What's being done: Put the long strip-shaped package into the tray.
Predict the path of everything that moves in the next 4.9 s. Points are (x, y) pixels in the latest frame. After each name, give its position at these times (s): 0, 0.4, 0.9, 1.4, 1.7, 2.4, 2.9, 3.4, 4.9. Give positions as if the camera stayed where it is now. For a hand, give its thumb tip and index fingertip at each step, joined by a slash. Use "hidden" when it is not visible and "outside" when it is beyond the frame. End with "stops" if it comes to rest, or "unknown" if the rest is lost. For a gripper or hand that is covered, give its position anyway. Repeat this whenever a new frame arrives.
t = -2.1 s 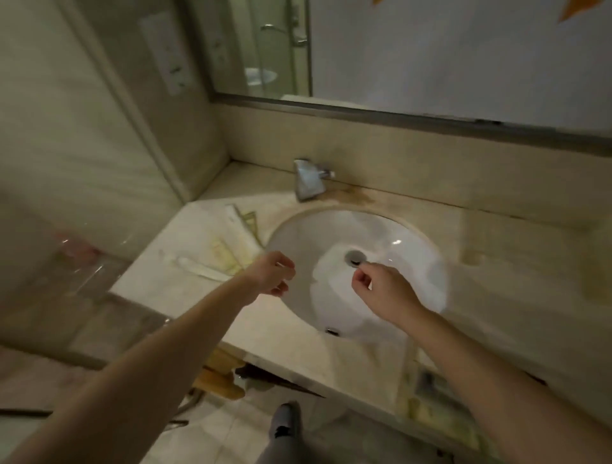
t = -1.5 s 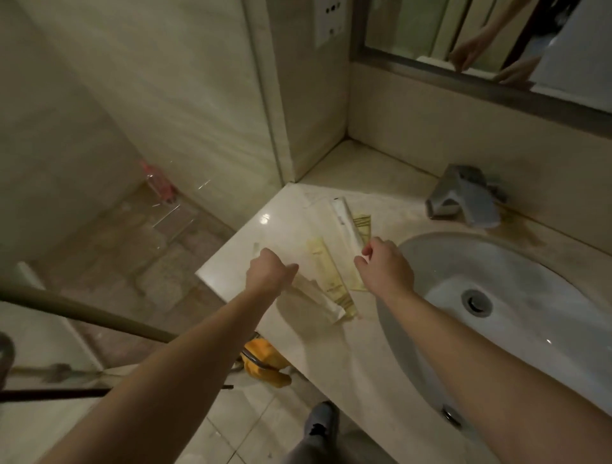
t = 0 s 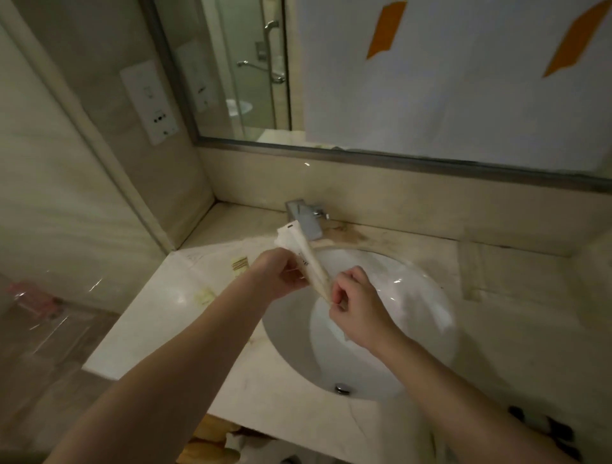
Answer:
long white strip package: (314, 268) (401, 288) (524, 294) outside (602, 436) outside outside outside outside
long white strip package: (298, 260) (395, 281) (515, 291) outside (599, 428) (504, 426) (487, 461) (480, 463) outside
left hand: (295, 271)/(305, 259) (385, 254)/(391, 248) (525, 313)/(525, 321) outside (596, 438)/(587, 434) outside/(490, 432) outside/(465, 448) outside/(458, 450) (498, 441)/(515, 427)
right hand: (339, 308)/(337, 304) (396, 300)/(399, 292) (486, 330)/(501, 327) outside outside outside outside outside outside

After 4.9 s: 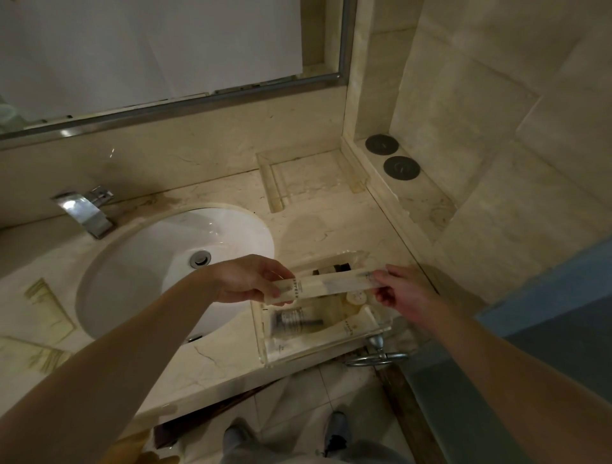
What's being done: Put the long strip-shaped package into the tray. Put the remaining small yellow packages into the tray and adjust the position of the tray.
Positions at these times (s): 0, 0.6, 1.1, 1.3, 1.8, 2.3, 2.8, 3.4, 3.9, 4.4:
long white strip package: (325, 285) (318, 278) (319, 288) (318, 311) (319, 323) stops
small yellow package: (32, 355) (32, 355) (32, 355) (32, 355) (32, 355) (32, 355) (32, 355) (54, 351) (53, 356) (66, 303)
small yellow package: (50, 310) (50, 310) (50, 310) (50, 310) (50, 310) (50, 310) (50, 310) (45, 309) (58, 301) (81, 285)
left hand: (278, 299)/(293, 283) (319, 210)/(319, 211) (293, 311)/(296, 309) (281, 326)/(287, 315) (278, 334)/(270, 314) (228, 293)/(214, 286) (60, 366)/(45, 377) (11, 341)/outside (27, 342)/(4, 351) (35, 300)/(39, 296)
right hand: (373, 276)/(368, 281) (309, 258)/(306, 254) (360, 263)/(360, 265) (364, 295)/(366, 297) (359, 307)/(368, 306) (333, 260)/(345, 266) (151, 284)/(161, 289) (28, 325)/(62, 304) (59, 318)/(75, 307) (97, 293)/(89, 289)

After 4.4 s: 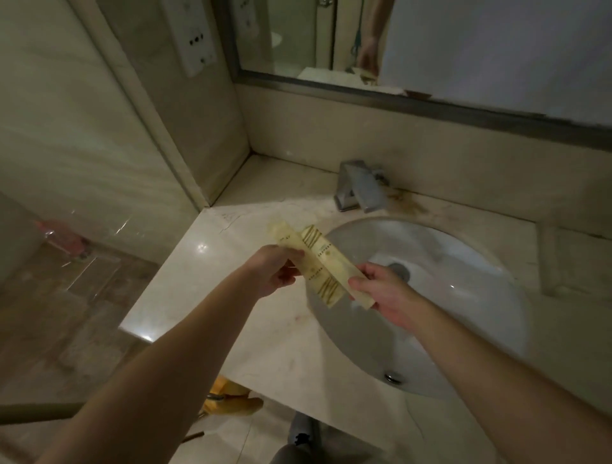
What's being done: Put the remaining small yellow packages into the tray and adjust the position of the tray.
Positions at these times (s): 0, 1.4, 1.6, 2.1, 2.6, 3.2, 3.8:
small yellow package: (306, 265) (496, 340) (480, 345) (494, 365) (537, 370) (512, 401) (580, 324)
small yellow package: (338, 267) outside outside outside stops
left hand: (302, 259)/(305, 257) (587, 386)/(584, 381) (548, 383)/(558, 384) (573, 413)/(581, 403) outside (529, 410)/(533, 407) (526, 380)/(528, 374)
right hand: (348, 283)/(345, 277) outside outside/(584, 457) (611, 460)/(602, 454) outside outside outside

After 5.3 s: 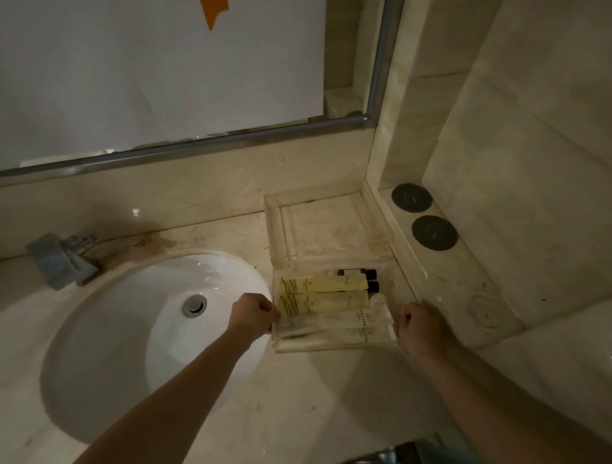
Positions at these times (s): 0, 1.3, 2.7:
clear plastic toiletry tray: (335, 306) (333, 285) (324, 243)
left hand: (273, 315)/(274, 316) (274, 295)/(277, 300) (279, 283)/(275, 278)
right hand: (403, 318)/(402, 326) (401, 289)/(396, 293) (382, 259)/(393, 259)

